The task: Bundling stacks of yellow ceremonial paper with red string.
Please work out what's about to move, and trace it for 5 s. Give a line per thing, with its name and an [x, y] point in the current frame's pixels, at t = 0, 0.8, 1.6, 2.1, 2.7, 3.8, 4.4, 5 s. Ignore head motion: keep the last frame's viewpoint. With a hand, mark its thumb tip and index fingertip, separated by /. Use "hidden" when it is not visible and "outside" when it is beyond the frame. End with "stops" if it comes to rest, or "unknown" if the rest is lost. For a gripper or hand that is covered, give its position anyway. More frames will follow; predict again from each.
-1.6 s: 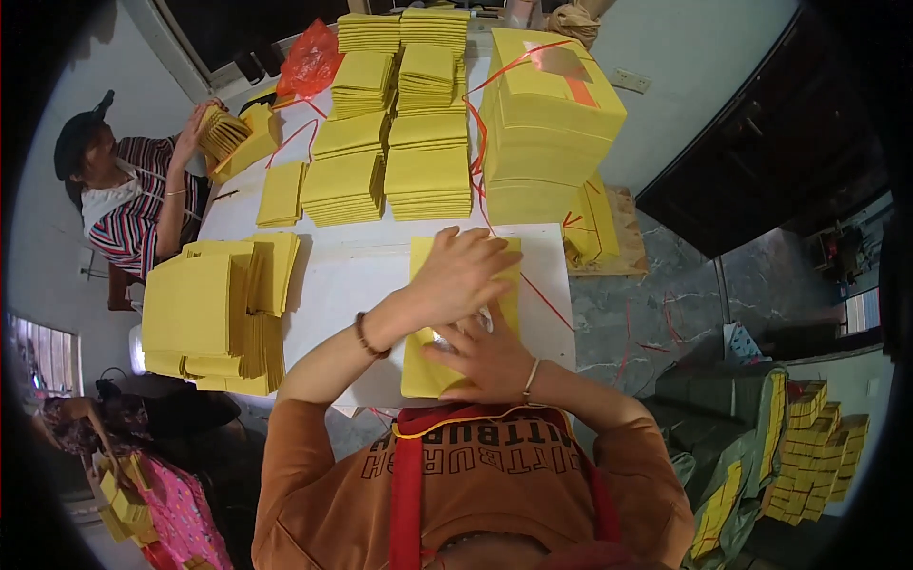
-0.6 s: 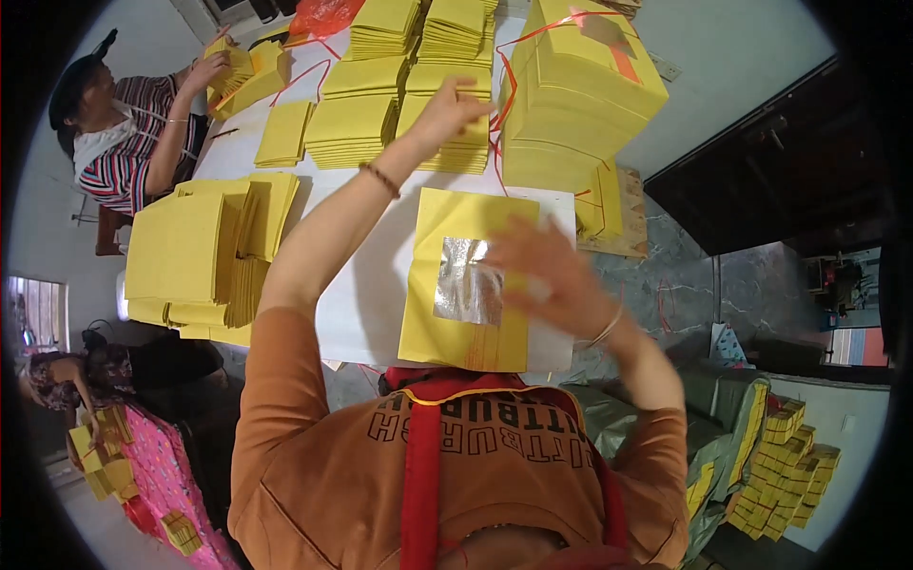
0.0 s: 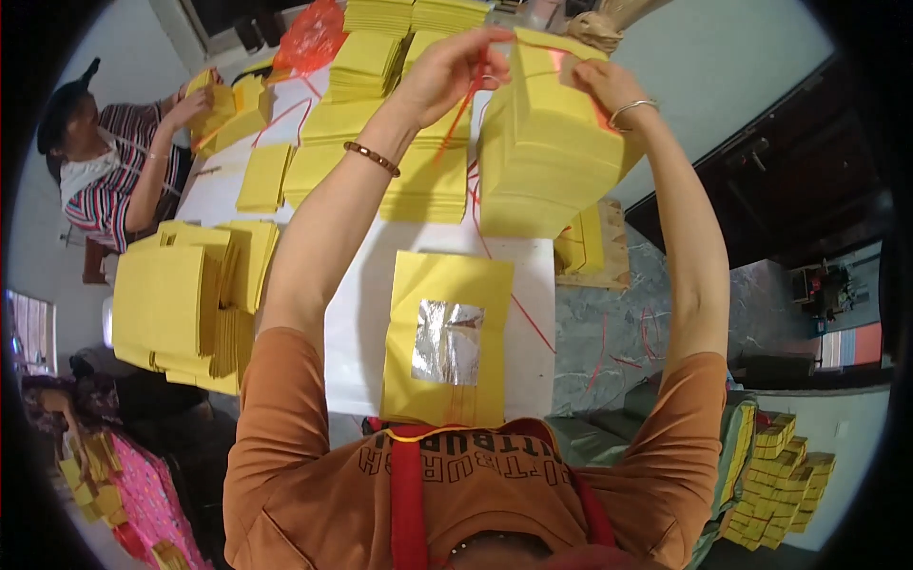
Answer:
red plastic string: [488, 60] [512, 93] [565, 51] [592, 84] [579, 54] [563, 54] [552, 44] [594, 75]
left hand: [484, 49]/[509, 54] [468, 249]/[462, 243] [618, 13]/[613, 26] [615, 26]/[616, 23] [580, 62]/[570, 66] [557, 49]/[564, 55] outside outside/[504, 11]
right hand: [581, 68]/[579, 70] [594, 66]/[583, 75] [583, 54]/[572, 57] [572, 43]/[572, 60] [573, 55]/[570, 60] [568, 48]/[570, 42] [567, 41]/[572, 40] [587, 65]/[611, 76]

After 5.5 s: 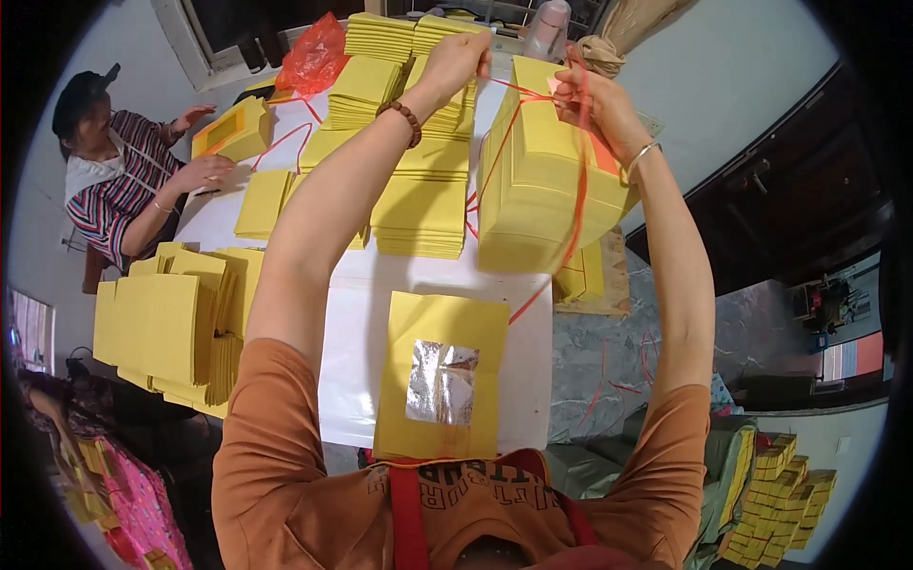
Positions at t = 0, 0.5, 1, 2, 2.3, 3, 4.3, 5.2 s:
red plastic string: [562, 95] [555, 91] [552, 95] [566, 89] [569, 102] [589, 144] stops
left hand: [497, 45]/[494, 64] [578, 49]/[558, 62] [545, 98]/[546, 104] [554, 67]/[558, 64] [511, 70]/[518, 64] [377, 260]/[390, 263] [447, 360]/[450, 315] [499, 336]/[512, 308]
right hand: [571, 76]/[555, 80] [547, 101]/[542, 100] [560, 89]/[565, 87] [569, 82]/[582, 79] [579, 113]/[585, 110] [575, 313]/[553, 305] [421, 479]/[396, 439] [395, 449]/[393, 421]

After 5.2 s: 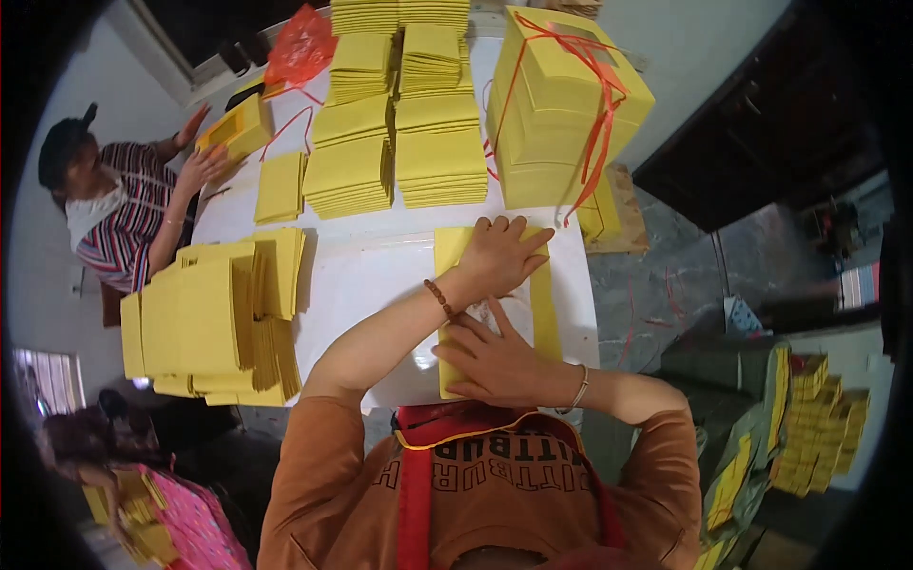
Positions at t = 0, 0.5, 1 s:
left hand: [541, 261]/[548, 233] [540, 256]/[546, 228] [494, 300]/[499, 266]
right hand: [460, 391]/[453, 363] [448, 407]/[442, 392] [446, 404]/[429, 385]

